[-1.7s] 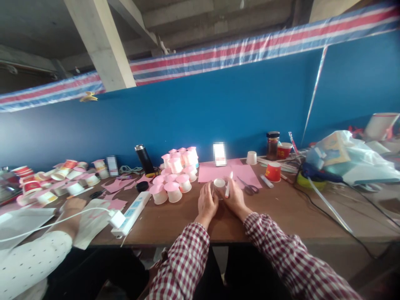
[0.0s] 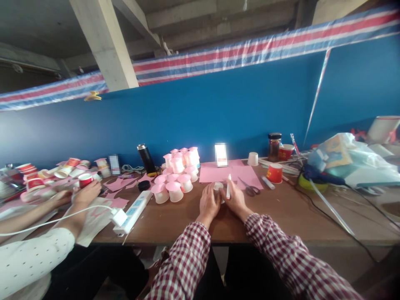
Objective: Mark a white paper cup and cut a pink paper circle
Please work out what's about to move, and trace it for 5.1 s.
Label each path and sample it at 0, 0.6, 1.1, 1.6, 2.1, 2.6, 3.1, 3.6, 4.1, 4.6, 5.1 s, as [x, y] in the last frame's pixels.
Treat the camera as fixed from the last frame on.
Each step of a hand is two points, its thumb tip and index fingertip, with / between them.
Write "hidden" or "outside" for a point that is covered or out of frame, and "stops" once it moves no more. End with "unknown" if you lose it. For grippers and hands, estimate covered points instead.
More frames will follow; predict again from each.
white paper cup: [218, 189] [219, 190] [218, 190] [209, 188] [211, 182] [211, 186] [210, 186] [210, 186] [209, 185] [210, 185] [206, 185]
white marker with red end: [229, 187] [227, 187] [228, 188] [232, 185] [246, 172] [233, 180] [227, 187] [231, 189] [237, 187] [228, 186] [227, 186]
left hand: [219, 192]/[216, 183] [219, 194]/[214, 182] [221, 193]/[215, 184] [210, 186]/[205, 183] [210, 179]/[209, 177] [213, 185]/[206, 179] [213, 185]/[205, 180] [213, 185]/[205, 180] [212, 185]/[205, 180] [213, 184]/[206, 180] [201, 180]/[212, 180]
right hand: [222, 189]/[223, 180] [220, 191]/[222, 180] [221, 190]/[222, 180] [229, 186]/[227, 178] [241, 169]/[238, 169] [232, 184]/[229, 178] [223, 190]/[221, 183] [228, 187]/[228, 186] [237, 187]/[235, 183] [225, 188]/[222, 182] [216, 195]/[222, 177]

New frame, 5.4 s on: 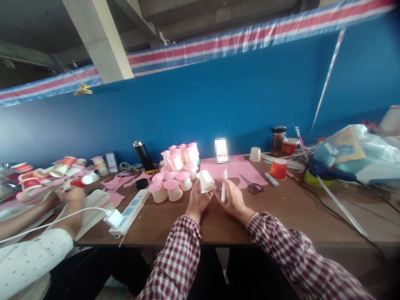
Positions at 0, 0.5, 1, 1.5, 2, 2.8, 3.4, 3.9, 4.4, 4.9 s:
white paper cup: [206, 181] [213, 179] [214, 180] [211, 181] [211, 182] [211, 176] [214, 175] [216, 171] hidden hidden
white marker with red end: [224, 186] [228, 183] [228, 184] [231, 184] [230, 186] [233, 175] [232, 165] [232, 166] [234, 169] [233, 173]
left hand: [199, 178]/[208, 176] [208, 180]/[209, 174] [210, 181]/[216, 180] [202, 179]/[210, 177] [204, 179]/[211, 177] [204, 173]/[210, 173] [207, 171]/[213, 173] [209, 167]/[219, 169] unknown
right hand: [217, 191]/[218, 178] [224, 185]/[222, 179] [224, 187]/[223, 180] [227, 183]/[224, 178] [224, 184]/[223, 181] [228, 174]/[227, 174] [226, 163]/[224, 165] [224, 165]/[223, 168] [227, 168]/[225, 170] [224, 172]/[223, 171]

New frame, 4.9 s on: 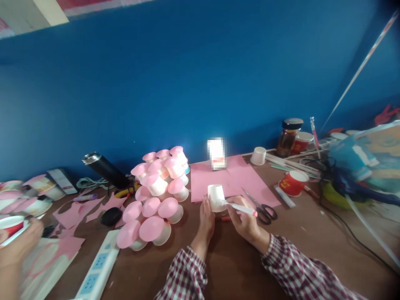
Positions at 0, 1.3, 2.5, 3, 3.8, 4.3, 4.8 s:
white marker with red end: [241, 208] [238, 209] [247, 201] [248, 200] [246, 202] stops
right hand: [228, 206]/[226, 204] [227, 208]/[225, 207] [235, 198]/[233, 200] [236, 197]/[234, 199] [235, 199]/[232, 199] stops

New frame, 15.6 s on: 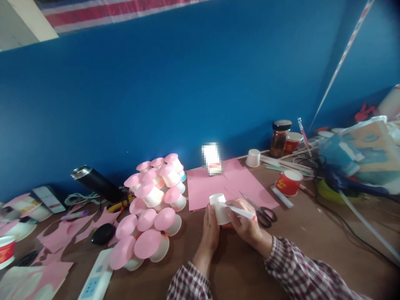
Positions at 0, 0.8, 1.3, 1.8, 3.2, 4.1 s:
left hand: [212, 208]/[216, 202] [213, 208]/[216, 202] [205, 202]/[220, 200] stops

